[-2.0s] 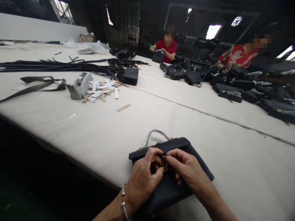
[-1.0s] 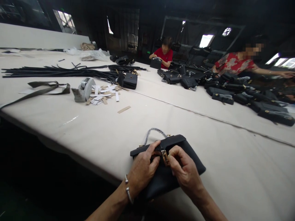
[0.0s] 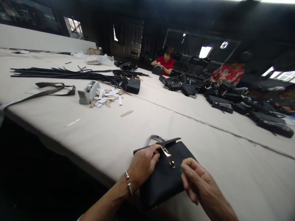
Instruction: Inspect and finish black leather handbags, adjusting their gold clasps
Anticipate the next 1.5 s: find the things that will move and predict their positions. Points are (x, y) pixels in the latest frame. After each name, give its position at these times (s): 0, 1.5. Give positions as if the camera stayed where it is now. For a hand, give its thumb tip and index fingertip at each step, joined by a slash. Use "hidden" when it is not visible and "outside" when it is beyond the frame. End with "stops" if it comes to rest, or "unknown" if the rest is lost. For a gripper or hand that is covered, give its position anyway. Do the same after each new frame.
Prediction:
left hand: (157, 155)/(163, 148) (157, 165)/(150, 176)
right hand: (184, 164)/(182, 173) (174, 146)/(175, 139)

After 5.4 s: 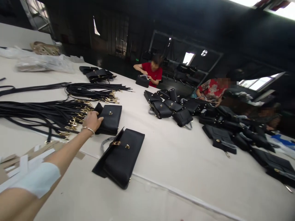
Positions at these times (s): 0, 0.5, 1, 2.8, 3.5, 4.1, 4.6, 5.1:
black leather handbag with gold clasp: (160, 109) (160, 109) (160, 109) (160, 109) (162, 111) (163, 126) (166, 151) (165, 148)
black leather handbag with back pocket: (219, 138) (219, 138) (219, 138) (190, 127) (178, 136) (178, 136) (189, 139) (192, 144)
left hand: (110, 117)/(107, 115) (157, 169)/(160, 160) (166, 180)/(171, 167) (164, 183)/(169, 168) (168, 172)/(167, 170) (172, 185)/(168, 169) (166, 177)/(170, 179) (165, 170)/(162, 161)

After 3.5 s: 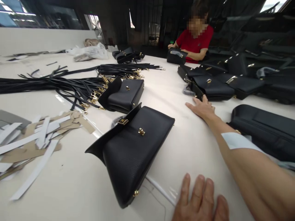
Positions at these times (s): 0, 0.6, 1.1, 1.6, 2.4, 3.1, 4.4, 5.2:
black leather handbag with gold clasp: (211, 88) (217, 108) (233, 162) (225, 152) hidden hidden hidden hidden
black leather handbag with back pocket: (265, 130) (265, 130) outside outside hidden hidden hidden hidden
left hand: (229, 208)/(226, 202) outside/(230, 202) outside (222, 205)/(216, 179) unknown

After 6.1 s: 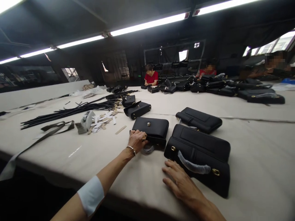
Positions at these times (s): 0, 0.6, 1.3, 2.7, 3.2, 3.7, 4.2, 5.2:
black leather handbag with gold clasp: (150, 131) (146, 144) (149, 173) (150, 150) (150, 168) (152, 157) (153, 159) (152, 160)
left hand: (147, 139)/(146, 138) (146, 124)/(143, 125) (148, 131)/(155, 136) (129, 140)/(131, 133) (152, 201)/(147, 172) (164, 202)/(162, 177) (146, 146)/(148, 146) (149, 146)/(147, 148)
right hand: (165, 179)/(162, 169) (182, 166)/(181, 154) (181, 172)/(179, 154) (168, 156)/(172, 144) unknown

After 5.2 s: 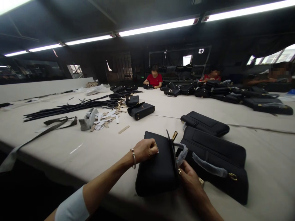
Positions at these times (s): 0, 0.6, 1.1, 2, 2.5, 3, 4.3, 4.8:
black leather handbag with gold clasp: (158, 163) (159, 161) (157, 164) (152, 154) (156, 154) (158, 154) (144, 146) (144, 162)
left hand: (156, 148)/(153, 149) (128, 144)/(123, 151) (83, 188)/(75, 197) (136, 149)/(136, 150) (138, 150)/(136, 139) (142, 159)/(142, 147) (157, 175)/(161, 163) (158, 178)/(160, 159)
right hand: (174, 164)/(172, 156) (175, 166)/(173, 156) (166, 183)/(169, 165) (156, 170)/(152, 165) (177, 160)/(180, 149) (182, 148)/(182, 142) (153, 171)/(159, 153) (163, 197)/(160, 189)

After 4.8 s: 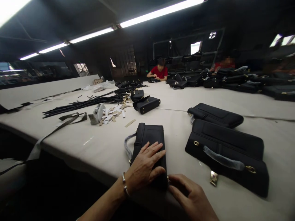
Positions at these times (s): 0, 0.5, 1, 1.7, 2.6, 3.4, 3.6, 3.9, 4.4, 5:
black leather handbag with gold clasp: (150, 152) (151, 152) (151, 151) (150, 151) (152, 150) (148, 163) (147, 165) stops
left hand: (164, 168)/(166, 150) (164, 166)/(166, 150) (164, 166)/(166, 150) (164, 167)/(166, 150) (163, 166)/(166, 150) (162, 132)/(160, 127) (159, 134)/(159, 135) (157, 139)/(158, 138) stops
right hand: (169, 184)/(167, 177) (173, 181)/(168, 178) (174, 178)/(170, 182) (172, 177)/(168, 181) (174, 181)/(170, 182) (169, 194)/(167, 201) (180, 180)/(179, 186) (180, 146)/(179, 150) (178, 143)/(176, 146) (171, 142)/(172, 147)

